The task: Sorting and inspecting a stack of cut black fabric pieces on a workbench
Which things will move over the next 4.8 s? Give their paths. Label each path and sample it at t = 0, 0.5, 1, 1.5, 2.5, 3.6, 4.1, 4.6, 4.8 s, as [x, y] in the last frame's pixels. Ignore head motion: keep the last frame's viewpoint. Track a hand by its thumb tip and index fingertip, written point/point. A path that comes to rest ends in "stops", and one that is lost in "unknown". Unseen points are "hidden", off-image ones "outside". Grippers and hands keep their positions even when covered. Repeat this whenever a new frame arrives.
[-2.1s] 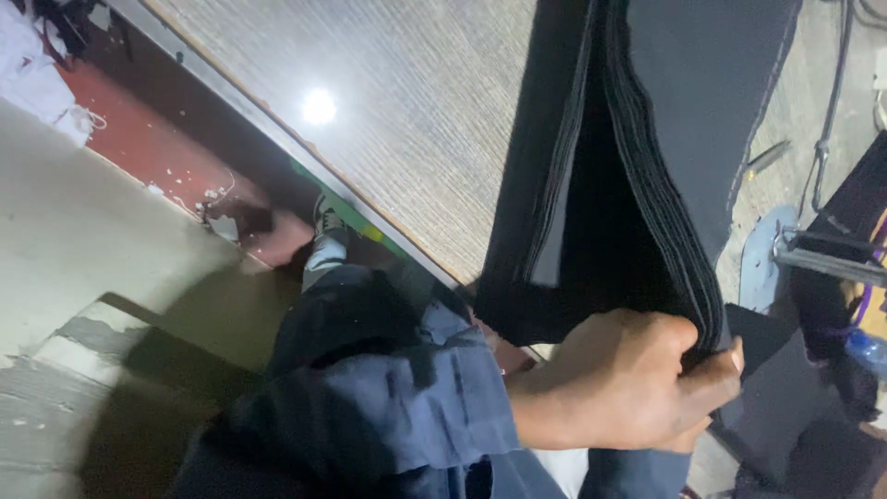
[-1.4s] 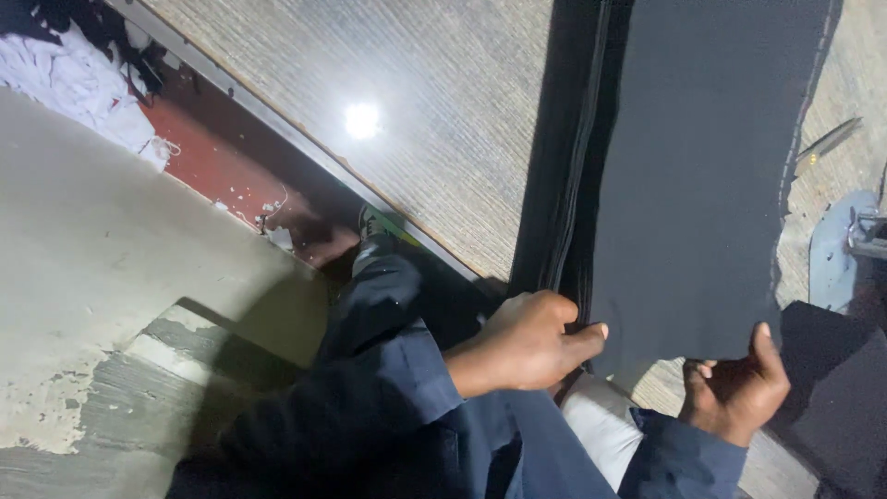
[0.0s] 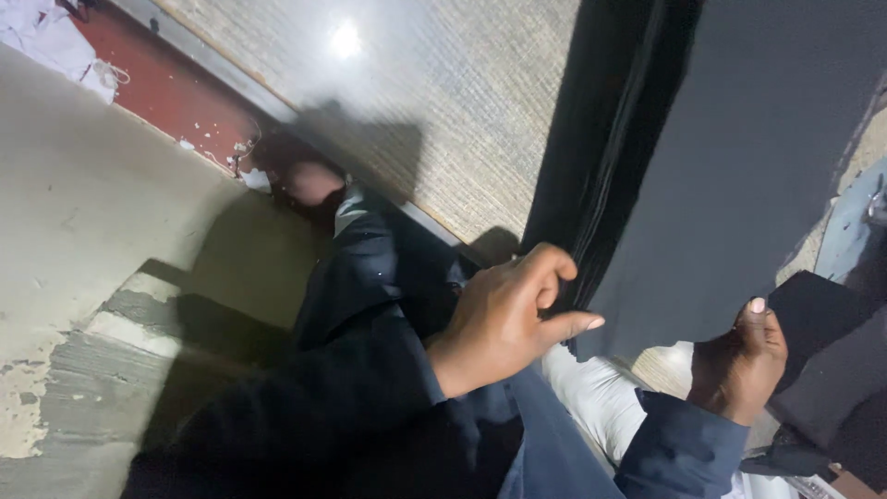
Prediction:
stack of long black fabric pieces: [735, 159] [704, 185] [728, 182] [772, 170] [750, 168] [795, 28] outside [795, 2] [797, 14]
left hand: [595, 324]/[562, 282] [582, 313]/[573, 255] [619, 338]/[586, 319] [697, 344]/[606, 365] [605, 335]/[534, 352] [690, 135]/[638, 83] outside [601, 68]/[663, 35] [576, 159]/[631, 124]
right hand: [755, 303]/[738, 293] [745, 296]/[728, 310] [749, 303]/[729, 315] [746, 357]/[697, 342] [784, 319]/[763, 356] [785, 244]/[763, 278] [783, 244]/[757, 277] [787, 237]/[758, 269] [787, 237]/[765, 274]

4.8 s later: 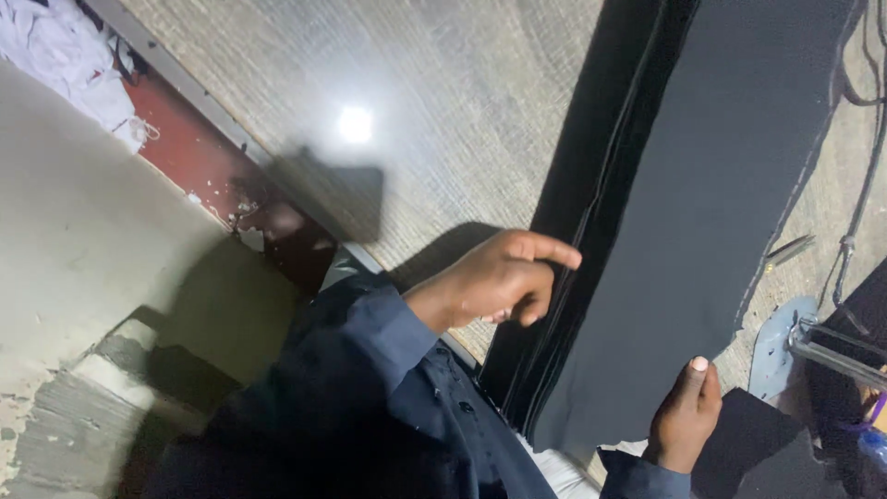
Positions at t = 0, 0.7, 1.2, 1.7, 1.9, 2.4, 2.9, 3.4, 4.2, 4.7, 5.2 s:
stack of long black fabric pieces: [700, 201] [695, 208] [692, 234] [758, 264] [724, 247] [732, 247] [785, 277] [747, 258] [706, 256] [695, 257] [682, 273]
left hand: [537, 291]/[579, 268] [556, 430]/[536, 415] [611, 423]/[562, 418] [667, 456]/[602, 464] [681, 465]/[610, 473] [675, 466]/[612, 463] outside outside/[658, 494] [622, 448]/[565, 453] [599, 420]/[553, 421] [579, 442]/[520, 447]
right hand: [703, 364]/[689, 393] [697, 366]/[685, 397] [700, 369]/[687, 402] [710, 490]/[653, 479] [696, 460]/[656, 449] [719, 446]/[707, 441] [787, 485]/[765, 484] [737, 481]/[760, 467] [712, 446]/[703, 458] [693, 438]/[691, 429] [651, 446]/[688, 430]

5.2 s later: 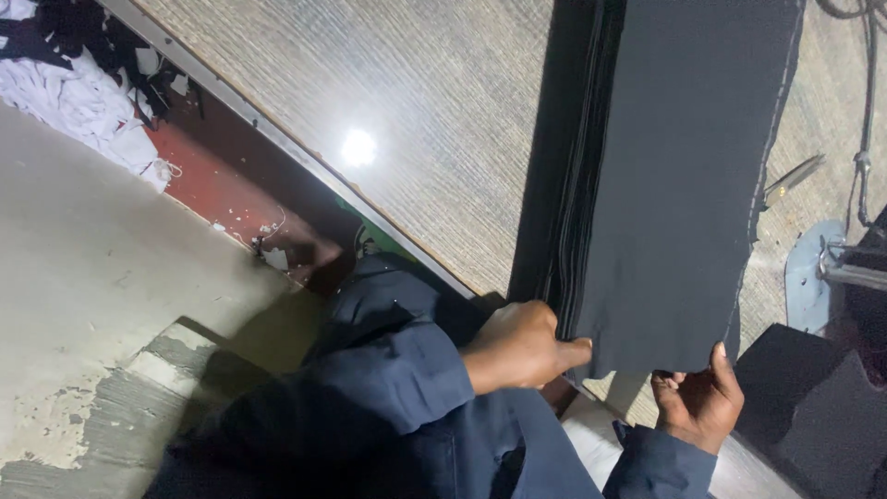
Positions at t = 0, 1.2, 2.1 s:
left hand: [594, 343]/[539, 362] [576, 345]/[530, 366] [570, 339]/[510, 346]
right hand: [677, 367]/[712, 344] [716, 343]/[714, 343] [721, 287]/[695, 304]

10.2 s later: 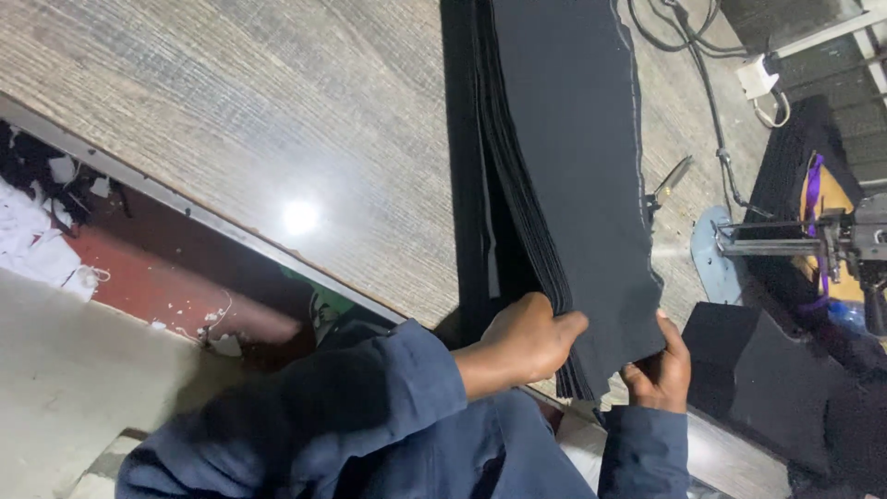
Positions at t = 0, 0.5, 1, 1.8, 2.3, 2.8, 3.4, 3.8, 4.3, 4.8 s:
stack of long black fabric pieces: [575, 180] [586, 182] [577, 185] [575, 194] [575, 197] [566, 192] [569, 200] [564, 199] [560, 208] [538, 210]
left hand: [591, 319]/[560, 345] [606, 319]/[571, 344] [558, 323]/[530, 354] [547, 317]/[522, 353] [541, 314]/[516, 336] [526, 316]/[490, 364] [526, 312]/[487, 354] [523, 345]/[482, 376] [526, 362]/[499, 375] [511, 368]/[525, 336]
right hand: [643, 317]/[646, 310] [639, 303]/[637, 312] [673, 314]/[664, 300] [652, 308]/[643, 301] [653, 312]/[643, 303] [652, 317]/[640, 294] [647, 310]/[634, 304] [639, 303]/[629, 305] [614, 300]/[608, 294] [549, 358]/[581, 307]

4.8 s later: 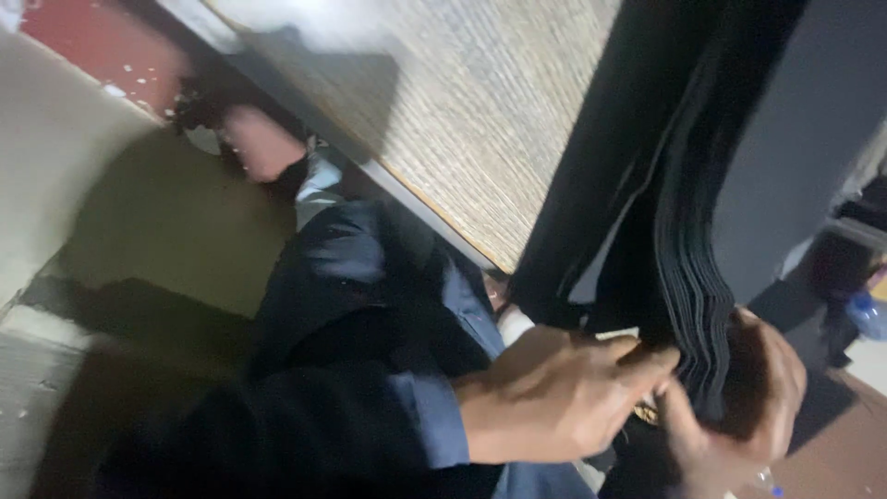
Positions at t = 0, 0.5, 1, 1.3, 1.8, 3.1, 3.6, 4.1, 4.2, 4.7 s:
stack of long black fabric pieces: [769, 166] [794, 170] [817, 206] [804, 207] [814, 221] [881, 206] outside outside outside outside
left hand: [630, 401]/[666, 363] [643, 361]/[654, 343] [682, 343]/[624, 348] [654, 325]/[613, 354] [645, 306]/[585, 327] [720, 184]/[659, 219] [739, 140]/[750, 85] [814, 32]/[758, 80] [810, 29]/[755, 76] outside
right hand: [671, 385]/[747, 336] [702, 360]/[724, 341] [707, 368]/[711, 343] [700, 364]/[707, 342] [728, 381]/[729, 356] [770, 400]/[778, 324] [774, 396]/[780, 323] [753, 370]/[744, 392] [758, 372]/[742, 373] [752, 365]/[754, 375]

